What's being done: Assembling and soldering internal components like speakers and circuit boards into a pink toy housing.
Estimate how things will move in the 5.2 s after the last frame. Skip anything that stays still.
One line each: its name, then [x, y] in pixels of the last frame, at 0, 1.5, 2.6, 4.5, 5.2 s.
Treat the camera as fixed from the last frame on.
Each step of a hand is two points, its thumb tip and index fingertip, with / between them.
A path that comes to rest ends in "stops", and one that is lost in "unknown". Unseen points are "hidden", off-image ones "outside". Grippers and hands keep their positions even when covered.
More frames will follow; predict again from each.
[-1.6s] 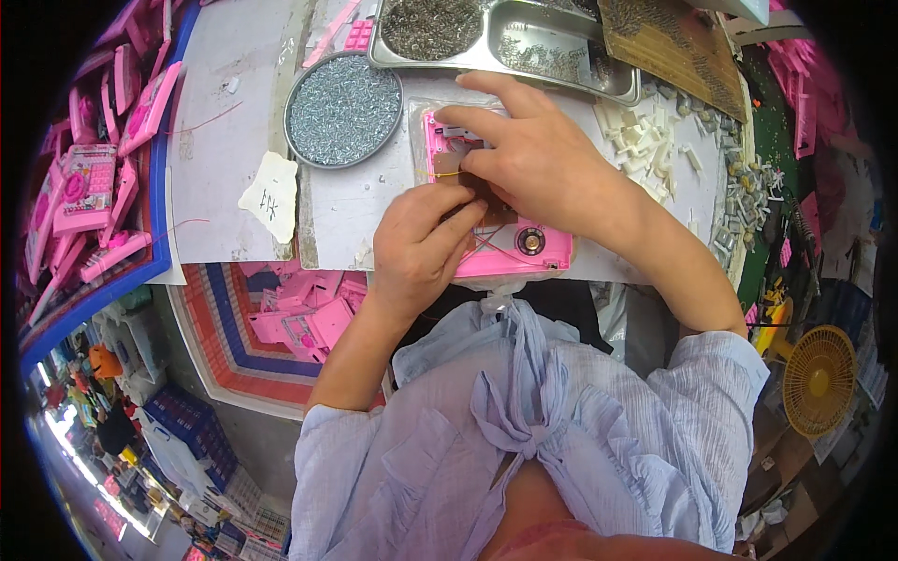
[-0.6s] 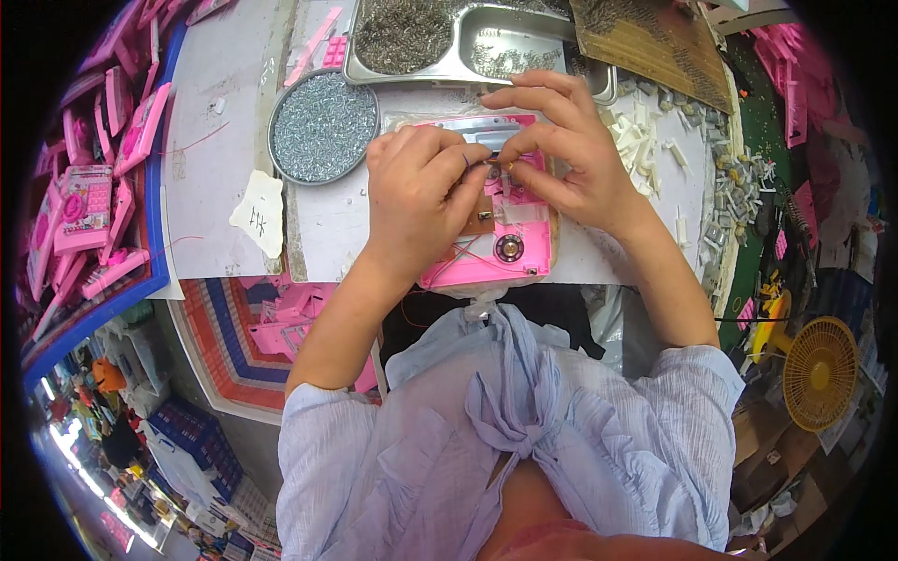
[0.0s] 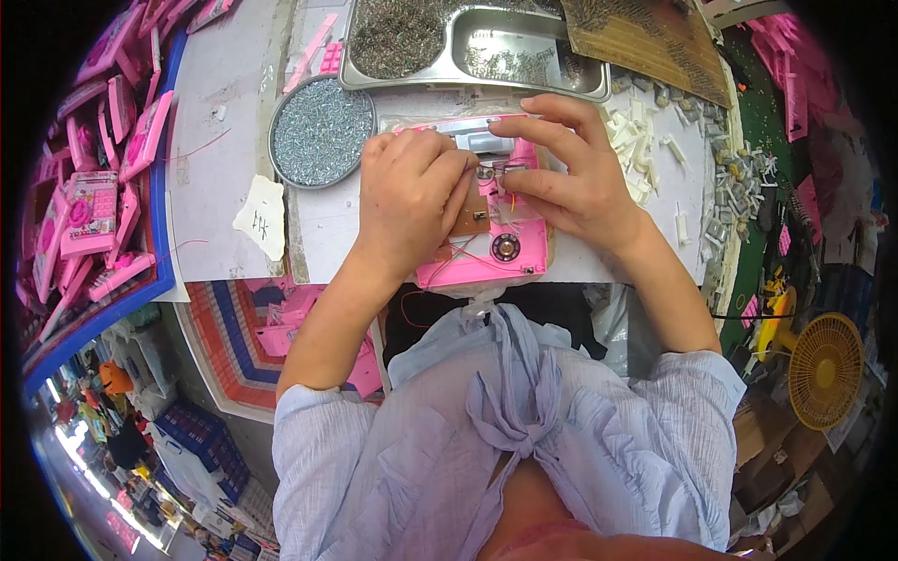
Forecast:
black soldering iron: hidden hidden hidden [598, 267] [621, 261]
yellow wire: hidden [473, 184] [483, 176] [496, 187] hidden
left hand: [470, 172]/[469, 164] [404, 171]/[390, 151] [477, 184]/[477, 176] [503, 188]/[498, 179] [500, 188]/[497, 178]
right hand: [520, 196]/[512, 178] [478, 181]/[474, 167] [787, 264]/[787, 249] [584, 269]/[600, 249] [602, 270]/[624, 251]

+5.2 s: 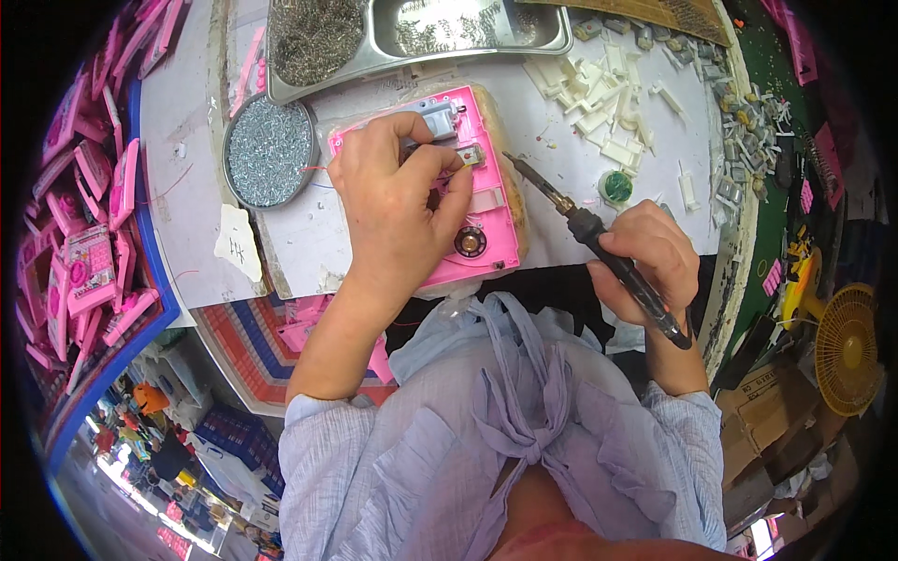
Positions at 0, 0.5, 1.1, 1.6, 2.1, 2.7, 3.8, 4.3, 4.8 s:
black soldering iron: [606, 245] [589, 232] [577, 235] [585, 237] [587, 232] [614, 218] [451, 136] [549, 169] [530, 226]
blue wire: hidden hidden hidden hidden hidden [377, 175] [411, 156] [401, 168] [401, 170]
left hand: [458, 175]/[450, 166] [458, 162]/[451, 153] [458, 163]/[450, 159] [458, 162]/[450, 158] [458, 162]/[450, 158] [361, 211]/[343, 189] [403, 169]/[394, 165] [415, 161]/[402, 162] [411, 162]/[397, 163]
right hand: [587, 256]/[607, 235] [572, 236]/[585, 214] [563, 239]/[572, 223] [569, 241]/[582, 224] [572, 233]/[584, 216] [601, 228]/[617, 204] [435, 159]/[409, 114] [510, 189]/[529, 151] [521, 220]/[514, 208]

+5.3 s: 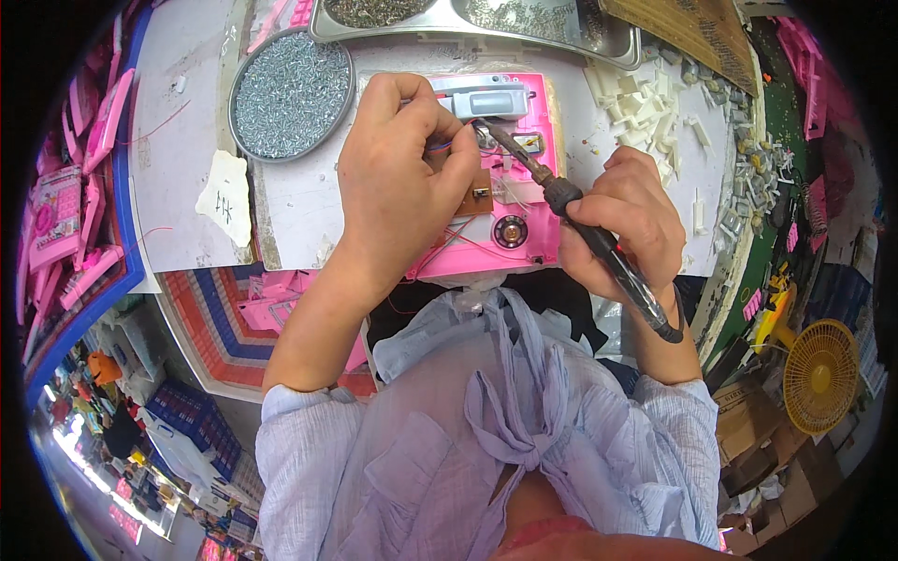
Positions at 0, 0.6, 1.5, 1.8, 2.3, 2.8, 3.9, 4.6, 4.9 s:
black soldering iron: [585, 223] [593, 219] [589, 214] [610, 221] [628, 220] [667, 231] [631, 203] [626, 274] [624, 272]
left hand: [462, 136]/[448, 133] [464, 135]/[449, 135] [463, 131]/[448, 131] [464, 130]/[448, 131] [464, 131]/[447, 132] [508, 191]/[520, 175] [500, 199]/[503, 187] [493, 212]/[495, 201] [492, 213]/[495, 200]
right hand: [563, 216]/[574, 202] [577, 212]/[582, 195] [565, 212]/[579, 190] [583, 218]/[605, 197] [602, 217]/[627, 199] [644, 230]/[672, 209] [592, 216]/[614, 173] [608, 280]/[607, 252] [604, 279]/[605, 248]

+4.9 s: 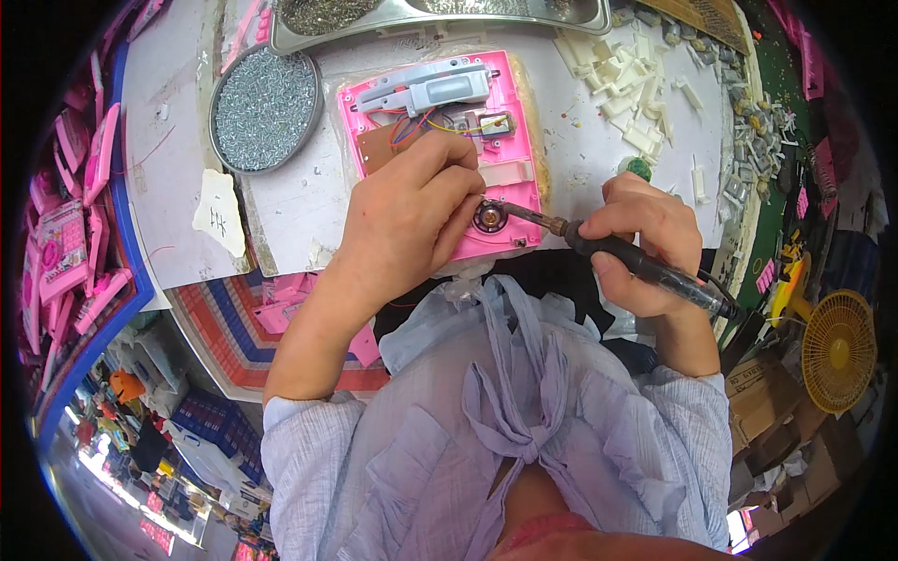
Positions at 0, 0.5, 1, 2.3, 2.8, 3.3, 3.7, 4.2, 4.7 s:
black soldering iron: [615, 250] [622, 249] [648, 240] [617, 251] [659, 262] [731, 256] [833, 284] [826, 205] hidden
left hand: [473, 199]/[473, 185] [473, 199]/[473, 186] [475, 207]/[489, 190] [467, 215]/[486, 196] [466, 216]/[489, 196] [466, 228]/[470, 208] [461, 220]/[454, 201] [487, 230]/[488, 209] [438, 218]/[451, 186]
right hand: [594, 259]/[591, 225] [601, 258]/[599, 227] [635, 256]/[637, 215] [596, 260]/[593, 227] [642, 273]/[648, 230] [719, 255]/[729, 223] [840, 268]/[844, 264] [828, 198]/[827, 196] [585, 234]/[591, 219]

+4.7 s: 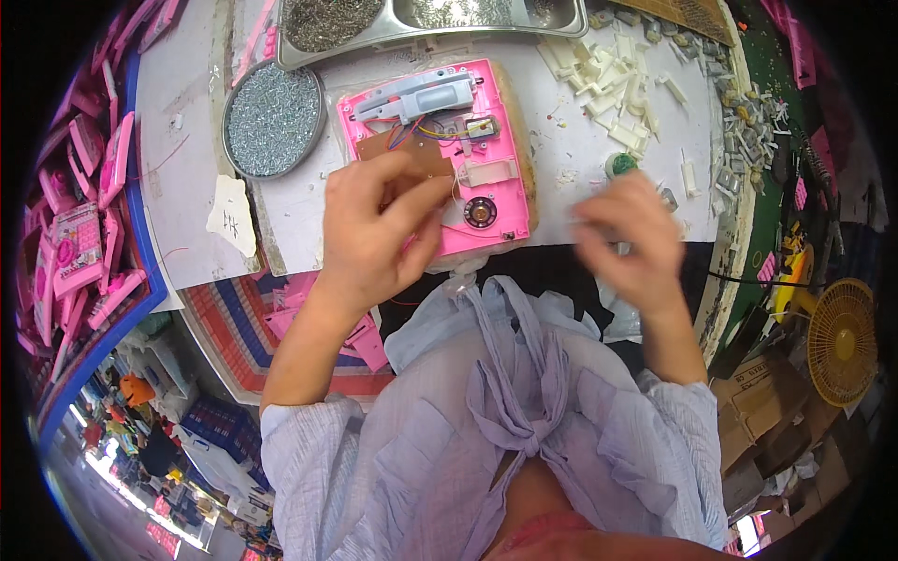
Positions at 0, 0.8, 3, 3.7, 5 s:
pink back cover: hidden hidden hidden [419, 108] [440, 164]
left hand: [434, 217]/[444, 185] [411, 140]/[397, 124] [456, 102]/[480, 67] [358, 143]/[342, 92] [412, 215]/[369, 155]
right hand: [576, 229]/[579, 213] [493, 131]/[523, 125] unknown

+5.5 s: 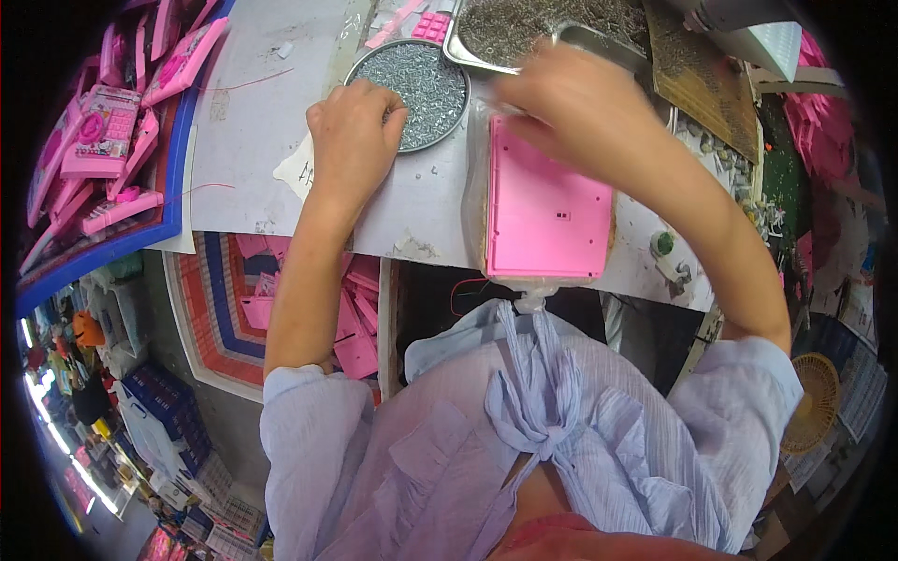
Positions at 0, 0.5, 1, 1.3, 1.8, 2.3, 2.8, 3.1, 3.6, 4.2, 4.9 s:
left hand: [400, 116]/[392, 112] [395, 95]/[383, 98] [513, 167]/[502, 162] [586, 203]/[578, 197] [504, 154]/[502, 144] [485, 150]/[480, 132] [393, 115]/[383, 114] [381, 100]/[365, 108] [492, 148]/[488, 138] [421, 108]/[412, 91] [404, 106]/[379, 119]
right hand: [511, 132]/[513, 111] [420, 57]/[423, 50] [597, 137]/[592, 125] [599, 137]/[593, 119] [641, 152]/[638, 122] [619, 135]/[616, 113] [394, 84]/[400, 79] [384, 78]/[391, 73] [404, 61]/[407, 57] [602, 242]/[605, 229] [807, 97]/[801, 75]

